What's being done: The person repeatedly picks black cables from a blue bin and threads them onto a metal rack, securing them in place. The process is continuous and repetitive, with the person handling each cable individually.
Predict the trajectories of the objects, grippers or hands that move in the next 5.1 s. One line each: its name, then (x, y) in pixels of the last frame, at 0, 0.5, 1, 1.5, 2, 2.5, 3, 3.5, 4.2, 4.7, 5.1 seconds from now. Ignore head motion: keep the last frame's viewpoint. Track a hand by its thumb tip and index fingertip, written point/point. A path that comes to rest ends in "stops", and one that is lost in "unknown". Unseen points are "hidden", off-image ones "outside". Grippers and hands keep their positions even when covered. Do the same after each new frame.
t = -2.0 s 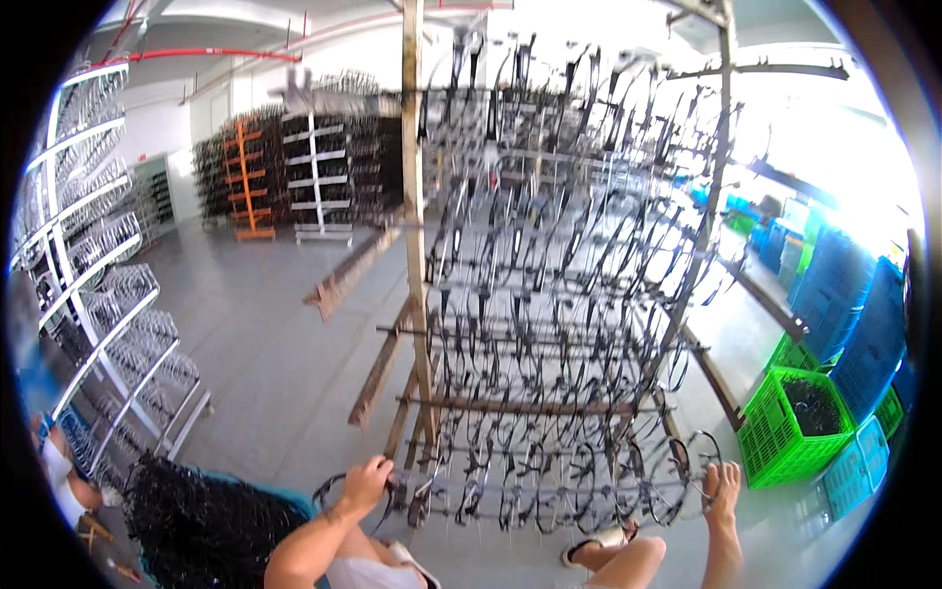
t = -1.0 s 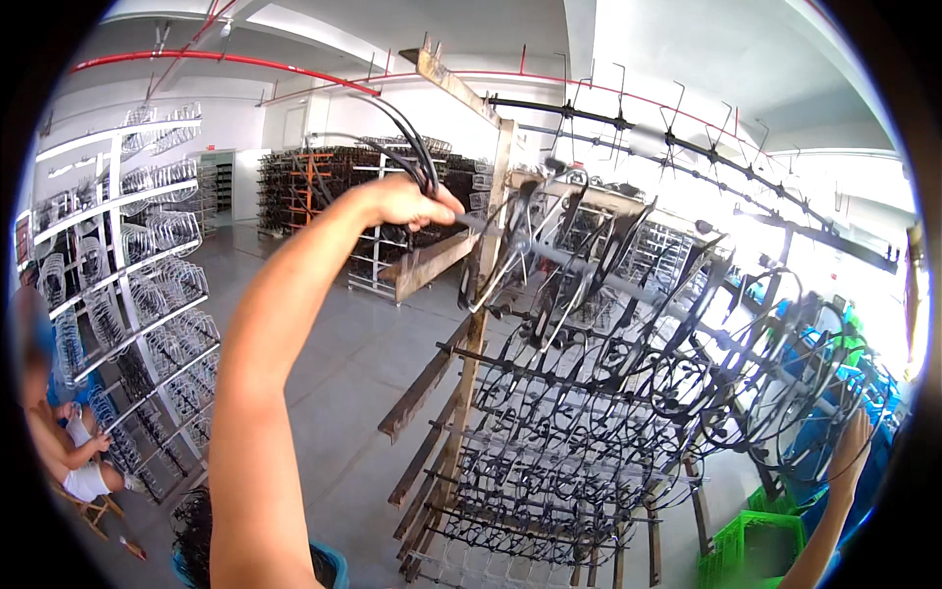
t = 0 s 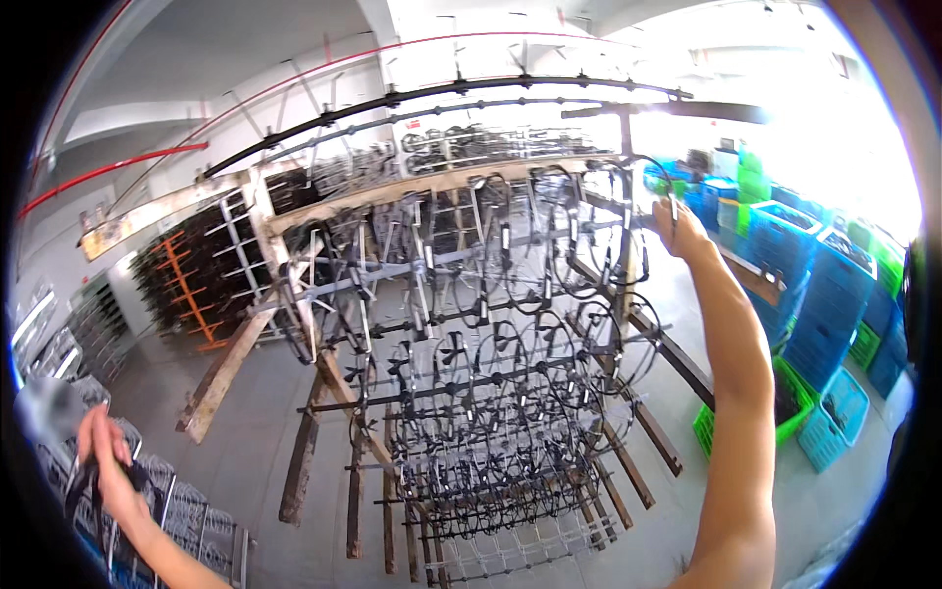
black rod with wire hooks: (449, 88) (449, 88) (453, 62) (555, 199) (566, 575) (510, 559) (525, 545) (525, 528) (482, 567) stops
small bunch of black plastic frames: (103, 479) (166, 202) (196, 180) (308, 267) outside outside outside outside outside outside outside
left hand: (90, 419)/(96, 409) (230, 182)/(239, 182) (233, 138)/(251, 153) (383, 248)/(420, 257) (462, 582)/(475, 588) (432, 565)/(438, 570) outside/(407, 588) outside outside outside outside
right hand: (644, 219)/(654, 216) (671, 188)/(663, 173) (651, 41)/(632, 53) (863, 268)/(852, 263) (713, 517)/(707, 524) (631, 516)/(628, 520) (609, 510)/(609, 516) (624, 506)/(620, 510) outside outside outside

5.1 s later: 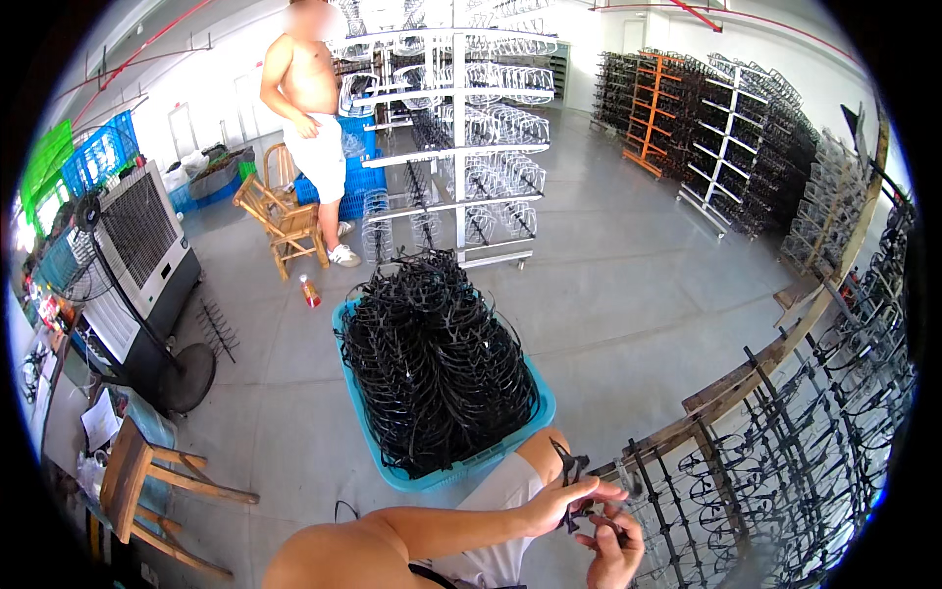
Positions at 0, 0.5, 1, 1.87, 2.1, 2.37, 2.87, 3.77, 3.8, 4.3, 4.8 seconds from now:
small bunch of black plastic frames: (577, 493) (585, 485) (563, 479) (568, 489) (577, 482) (577, 484) (579, 476) (558, 523) (561, 514) (579, 564) (575, 515)
black plastic eyewear frame: hidden (605, 546) (657, 515) (657, 485) (657, 483) (644, 490) (654, 486) stops
black plastic eyewear frame: hidden hidden hidden hidden hidden hidden hidden hidden hidden (701, 533) (673, 523)
left hand: (595, 477)/(619, 488) (624, 507)/(634, 502) (607, 500)/(620, 488) (608, 513)/(613, 505) (612, 512)/(621, 500) (612, 512)/(607, 507) (611, 477)/(626, 478) (544, 532)/(581, 511) (541, 527)/(580, 510) (545, 525)/(601, 482) (599, 557)/(631, 536)
right hand: (612, 545)/(621, 533) (641, 561)/(624, 551) (717, 519)/(712, 495) (670, 471)/(668, 464) (665, 472)/(663, 465) (661, 476)/(656, 468) (647, 497)/(661, 493) (564, 542)/(543, 535) (565, 540)/(547, 531) (747, 547)/(749, 527) (694, 513)/(695, 500)

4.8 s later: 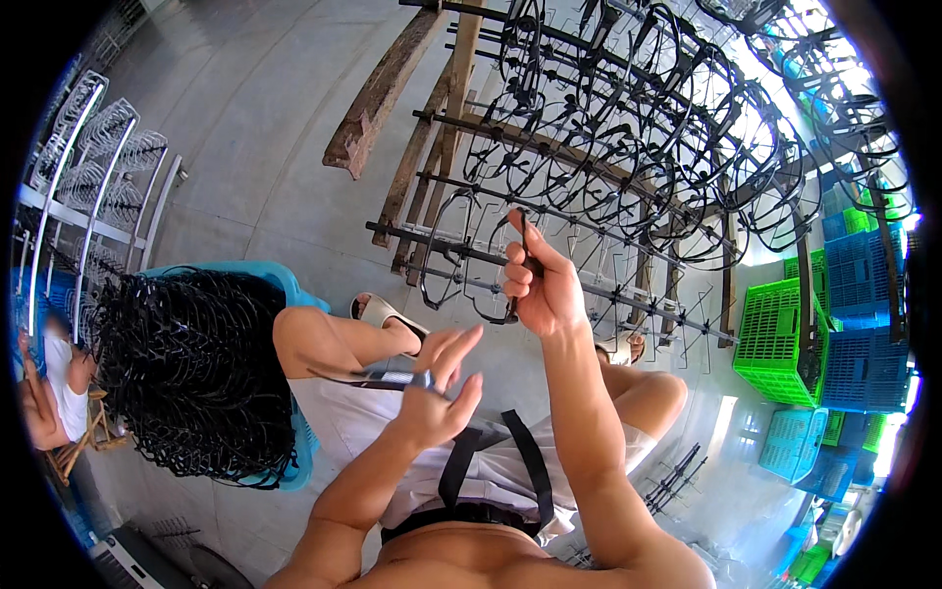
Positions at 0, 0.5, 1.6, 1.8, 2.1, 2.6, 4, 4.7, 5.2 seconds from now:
small bunch of black plastic frames: (397, 381) (432, 367) (432, 313) (428, 339) (498, 404) (579, 277) (578, 302) hidden hidden
black plastic eyewear frame: (520, 265) (500, 255) (508, 264) stops
left hand: (478, 383)/(483, 336) (500, 329)/(496, 323) (501, 315)/(499, 309) (477, 342)/(488, 317) (453, 375)/(489, 343) (560, 354)/(557, 338) (581, 331)/(569, 332) (363, 357)/(343, 337) (246, 390)/(215, 361)
right hand: (535, 233)/(520, 214) (503, 223)/(505, 207) (517, 245)/(507, 224) (530, 266)/(539, 243) (549, 418)/(512, 405) (581, 254)/(574, 253) (603, 267)/(596, 258) (606, 274)/(630, 257) (252, 341)/(251, 357)

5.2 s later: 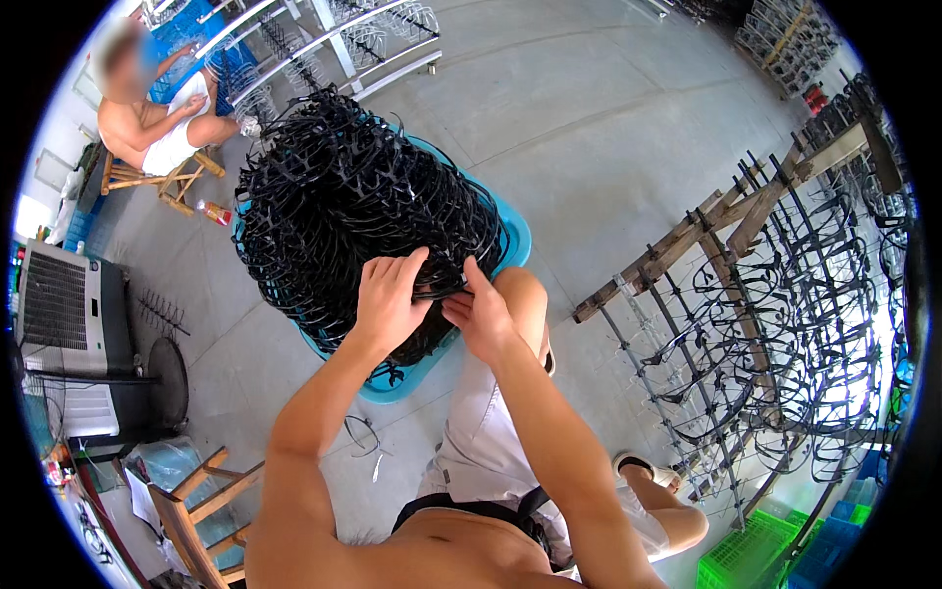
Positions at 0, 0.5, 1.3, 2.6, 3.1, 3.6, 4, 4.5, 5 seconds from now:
large bunch of black plastic frames: (439, 277) (471, 289) (550, 373) (554, 433) (618, 487) (631, 468) (634, 425) (642, 414) (654, 412)
black plastic eyewear frame: hidden hidden hidden hidden (699, 519) (738, 444) (742, 441) (739, 449) (737, 451)
left hand: (424, 295)/(430, 251) (456, 287)/(456, 256) (558, 441)/(578, 319) (562, 450)/(553, 440) (537, 548)/(628, 516) (628, 508)/(671, 454) (659, 440)/(676, 407) (673, 425)/(690, 397) (680, 428)/(694, 396)
right hand: (471, 264)/(449, 273) (499, 281)/(489, 273) (605, 381)/(567, 362) (597, 437)/(586, 438) (690, 519)/(679, 528) (742, 432)/(730, 432) (737, 429)/(726, 431) (731, 442)/(716, 445) (726, 446)/(711, 447)

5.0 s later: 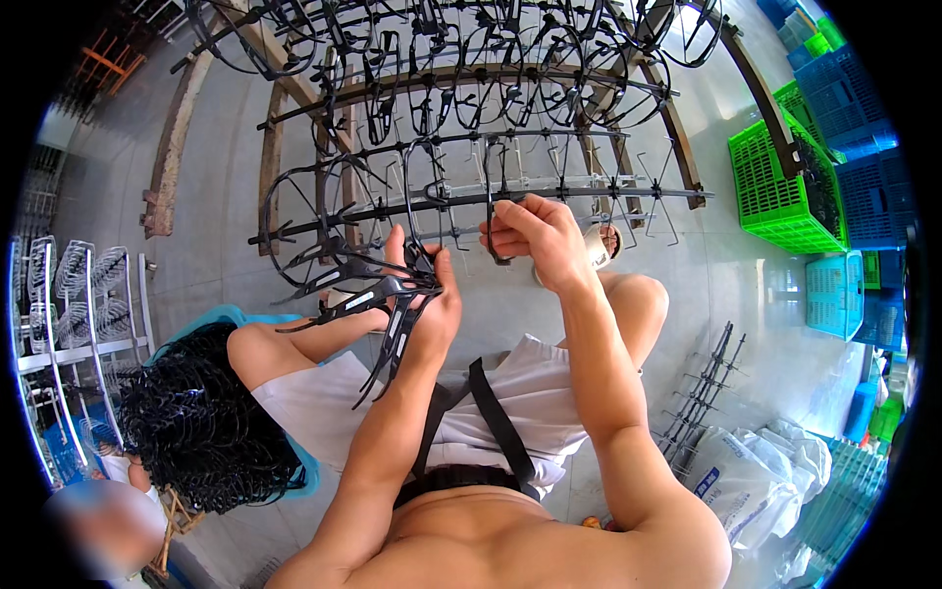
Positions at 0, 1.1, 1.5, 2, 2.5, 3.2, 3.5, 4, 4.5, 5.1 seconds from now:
large bunch of black plastic frames: (380, 294) (448, 301) (444, 280) (446, 314) (397, 376) (453, 410) (451, 397) (432, 447) (439, 324) (453, 298)
black plastic eyewear frame: hidden hidden hidden hidden hidden hidden hidden (489, 356) (553, 190) (558, 181)
left hand: (442, 256)/(397, 230) (511, 275)/(470, 246) (502, 254)/(469, 229) (513, 301)/(469, 264) (449, 405)/(423, 324) (500, 478)/(494, 456) (441, 495)/(463, 461) (362, 541)/(437, 536) (510, 295)/(484, 267) (510, 259)/(496, 257)
right hand: (503, 203)/(497, 223) (521, 225)/(511, 235) (517, 228)/(509, 241) (511, 253)/(516, 256) (453, 362)/(438, 359) (507, 387)/(504, 377) (505, 363)/(521, 361) (556, 349)/(541, 339) (568, 173)/(558, 163) (556, 174)/(550, 166)

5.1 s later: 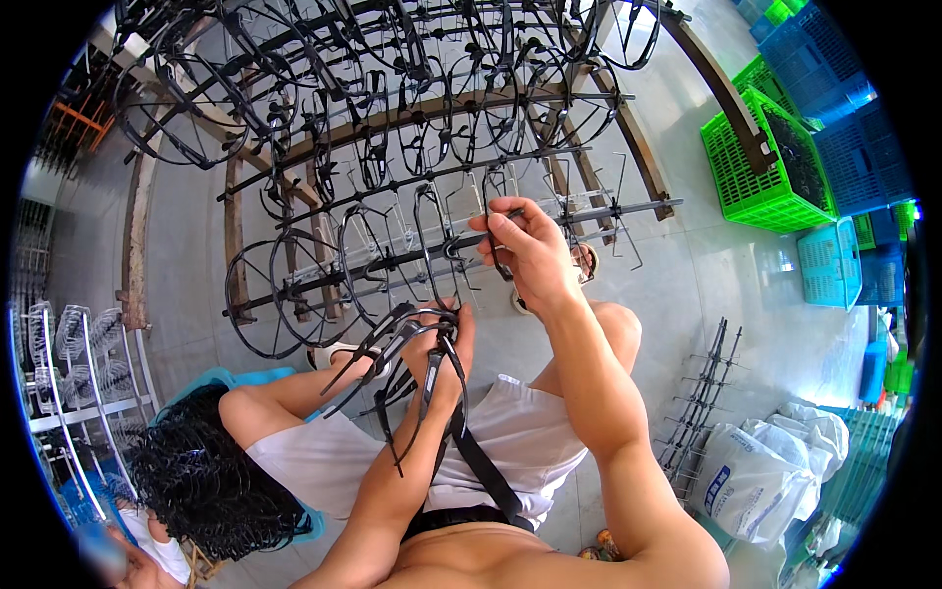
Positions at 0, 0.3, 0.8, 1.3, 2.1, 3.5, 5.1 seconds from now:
large bunch of black plastic frames: (412, 353) (410, 349) (409, 341) (411, 353) (414, 420) (476, 336) (478, 323)
black plastic eyewear frame: (499, 224) (500, 231) (506, 243) (507, 237) (501, 229) stops
black plastic eyewear frame: hidden hidden hidden hidden (500, 377) (559, 202) (567, 227)
left hand: (464, 308)/(450, 308) (462, 305)/(450, 308) (458, 297)/(446, 294) (466, 318)/(443, 303) (459, 428)/(444, 417) (529, 291)/(514, 290) (526, 281)/(512, 284)
right hand: (497, 216)/(493, 207) (502, 245)/(501, 239) (511, 247)/(508, 246) (501, 238)/(503, 223) (519, 422)/(517, 371) (561, 190)/(554, 193) (578, 223)/(571, 227)

